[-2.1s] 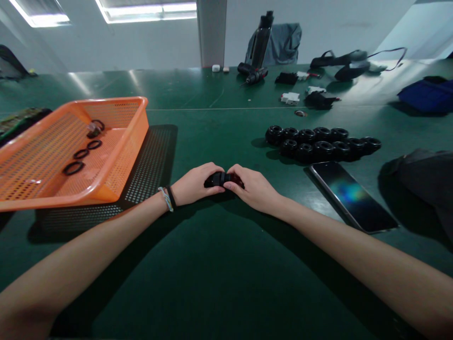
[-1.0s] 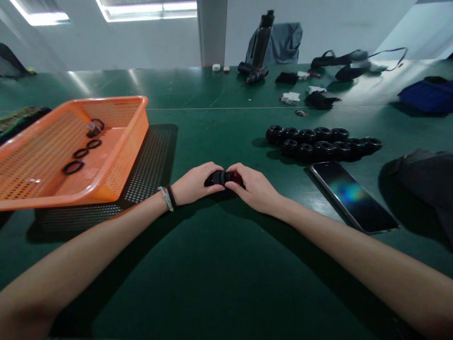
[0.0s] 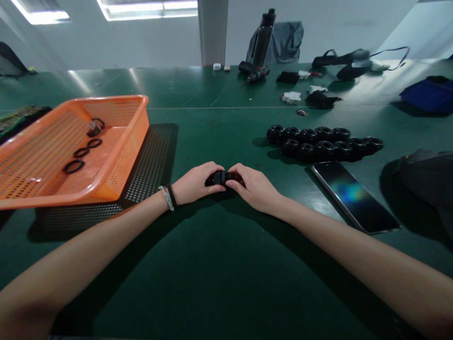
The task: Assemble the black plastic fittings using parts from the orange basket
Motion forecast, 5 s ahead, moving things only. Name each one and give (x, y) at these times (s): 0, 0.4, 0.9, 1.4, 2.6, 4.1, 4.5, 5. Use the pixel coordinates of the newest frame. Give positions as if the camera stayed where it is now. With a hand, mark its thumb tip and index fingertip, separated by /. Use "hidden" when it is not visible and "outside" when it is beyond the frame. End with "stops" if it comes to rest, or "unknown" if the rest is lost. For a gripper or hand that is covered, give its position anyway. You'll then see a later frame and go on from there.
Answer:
left hand: (224, 189)/(224, 176) (224, 188)/(224, 176) (225, 187)/(224, 176) (225, 187)/(224, 175) (225, 188)/(225, 177) (226, 189)/(225, 175) (227, 194)/(227, 177) (226, 179)/(227, 166)
right hand: (227, 181)/(229, 181) (227, 181)/(226, 177) (229, 185)/(225, 175) (228, 185)/(226, 177) (224, 182)/(231, 185) (228, 184)/(226, 178) (226, 184)/(228, 184) (224, 188)/(220, 169)

